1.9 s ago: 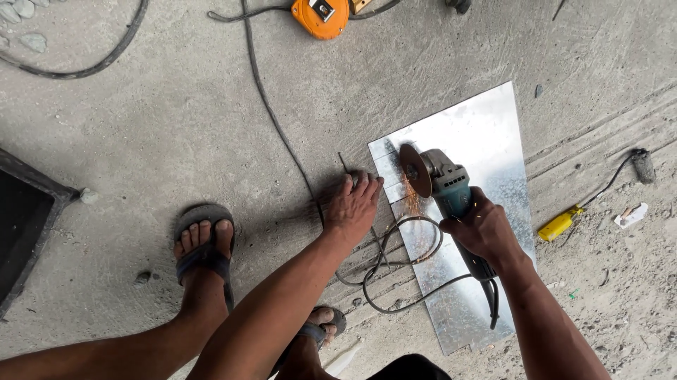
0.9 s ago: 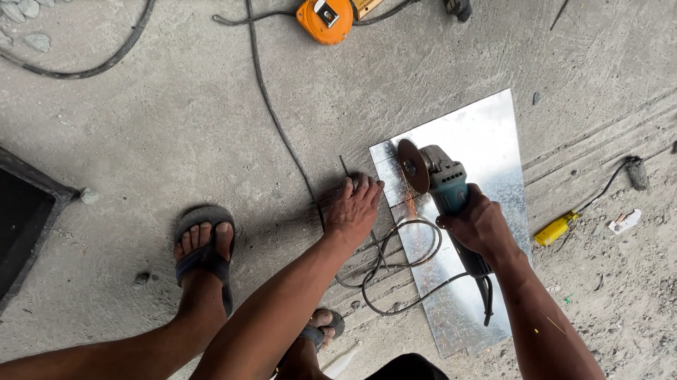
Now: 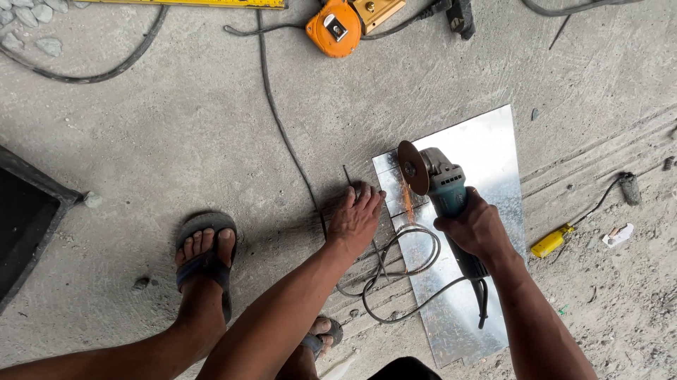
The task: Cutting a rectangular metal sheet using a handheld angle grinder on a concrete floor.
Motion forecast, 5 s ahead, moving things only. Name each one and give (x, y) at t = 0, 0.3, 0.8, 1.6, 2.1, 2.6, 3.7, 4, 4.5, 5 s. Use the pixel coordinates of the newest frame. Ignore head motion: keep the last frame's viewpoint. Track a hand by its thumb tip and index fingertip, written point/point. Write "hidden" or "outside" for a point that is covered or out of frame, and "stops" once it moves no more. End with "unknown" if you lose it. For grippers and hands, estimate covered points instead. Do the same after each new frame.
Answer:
teal angle grinder: (446, 190) (446, 187) (446, 183) (451, 202) (452, 215) (446, 185) (460, 228) (470, 228) (485, 239) (483, 236)
thin metal rod: (371, 232) (371, 232) (371, 232) (371, 232) (371, 232) (371, 232) (371, 232) (371, 232) (371, 232) (374, 217)
left hand: (371, 216)/(381, 193) (371, 217)/(382, 194) (372, 217)/(382, 193) (372, 217)/(382, 193) (370, 217)/(381, 194) (369, 217)/(381, 195) (367, 218)/(381, 197) (368, 225)/(386, 198) (388, 213)/(387, 200) (392, 215)/(395, 209)
right hand: (431, 223)/(455, 201) (431, 221)/(453, 199) (435, 214)/(454, 194) (440, 234)/(460, 213) (445, 247)/(463, 226) (431, 217)/(456, 194) (448, 256)/(471, 236) (460, 260)/(477, 235) (475, 274)/(490, 245) (480, 270)/(491, 236)

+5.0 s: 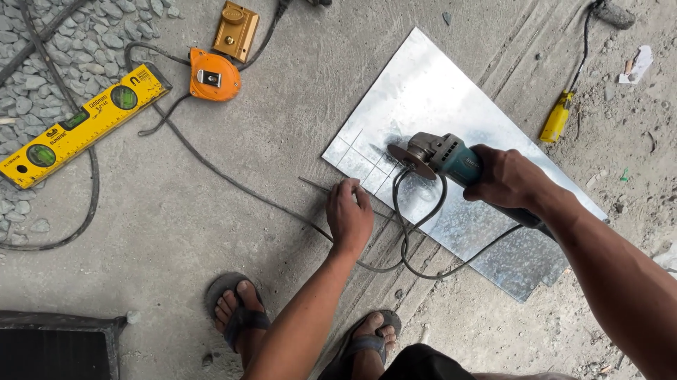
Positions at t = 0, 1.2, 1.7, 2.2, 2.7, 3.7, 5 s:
teal angle grinder: (457, 161) (463, 163) (459, 164) (456, 163) (456, 162) (446, 158) (431, 147)
thin metal rod: (354, 203) (331, 262) (353, 252) stops
black power cord: (406, 232) (391, 301) (390, 293) stops
left hand: (362, 194)/(364, 186) (388, 241)/(389, 230) (354, 212)/(353, 187) (350, 211)/(349, 184) (350, 209)/(351, 183) stops
right hand: (471, 196)/(468, 157) (471, 197)/(472, 160) (473, 195)/(466, 157) (468, 193)/(463, 153) (465, 193)/(462, 156) (454, 189)/(457, 152) (436, 180)/(441, 143)

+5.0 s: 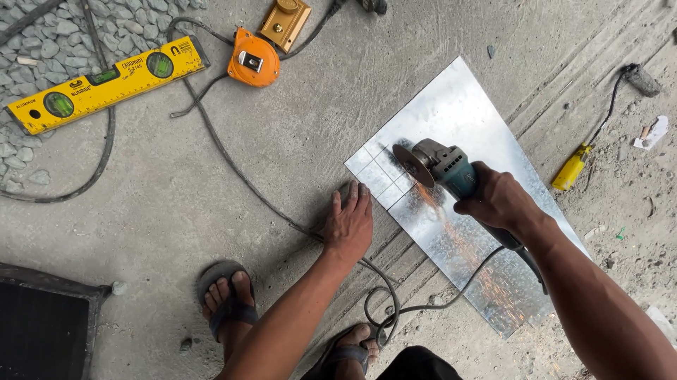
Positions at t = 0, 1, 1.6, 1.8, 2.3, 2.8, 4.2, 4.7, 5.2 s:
teal angle grinder: (455, 174) (450, 169) (447, 166) (446, 165) (442, 161) (439, 157) (436, 153) (470, 195) (454, 179)
right hand: (454, 208)/(465, 172) (449, 203)/(462, 168) (445, 200)/(458, 166) (444, 199)/(460, 165) (439, 197)/(454, 162) (437, 195)/(452, 160) (433, 185)/(448, 153) (471, 229)/(486, 200) (450, 212)/(469, 184)

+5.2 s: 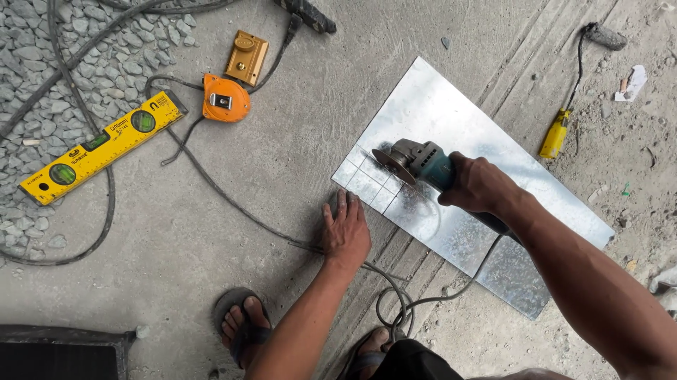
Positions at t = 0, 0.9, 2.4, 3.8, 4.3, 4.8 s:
teal angle grinder: (435, 168) (451, 176) (467, 179) (452, 175) (439, 167) (427, 160)
right hand: (436, 200)/(450, 169) (456, 208)/(470, 184) (476, 208)/(486, 198) (464, 210)/(467, 172) (448, 201)/(453, 165) (435, 193)/(441, 156)

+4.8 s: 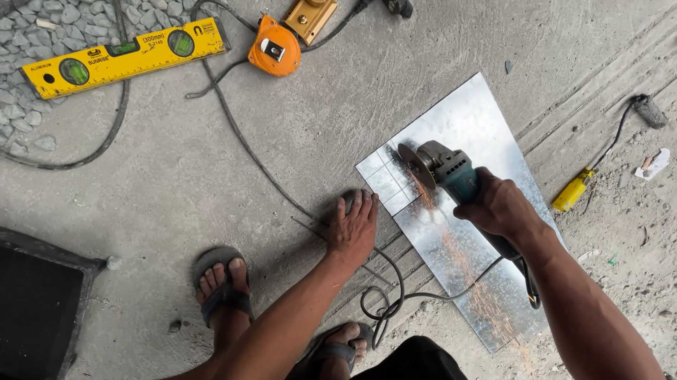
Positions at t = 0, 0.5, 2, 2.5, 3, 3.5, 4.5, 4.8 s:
teal angle grinder: (458, 178) (453, 169) (442, 159) (468, 191) (445, 160) (472, 199) (452, 173) (473, 200)
right hand: (457, 214)/(472, 179) (454, 208)/(468, 173) (439, 195)/(455, 163) (465, 228)/(482, 198) (437, 190)/(458, 167) (467, 231)/(488, 212) (447, 201)/(469, 181) (468, 230)/(487, 214)

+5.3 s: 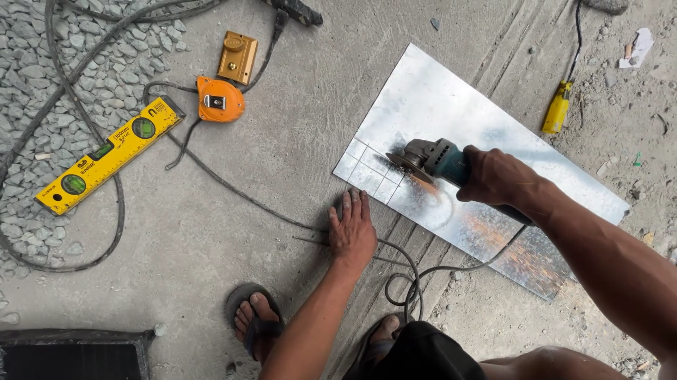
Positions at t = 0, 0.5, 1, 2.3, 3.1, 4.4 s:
teal angle grinder: (450, 164) (449, 164) (436, 155) (443, 159) (450, 165) (423, 146)
left hand: (367, 225)/(363, 195) (370, 225)/(363, 195) (371, 224)/(364, 195) (369, 215)/(366, 199) (370, 208)/(364, 195) (374, 211)/(372, 197)
right hand: (454, 196)/(471, 172) (455, 194)/(473, 172) (443, 186)/(458, 161) (450, 191)/(463, 159) (463, 197)/(468, 167) (432, 180)/(439, 145)

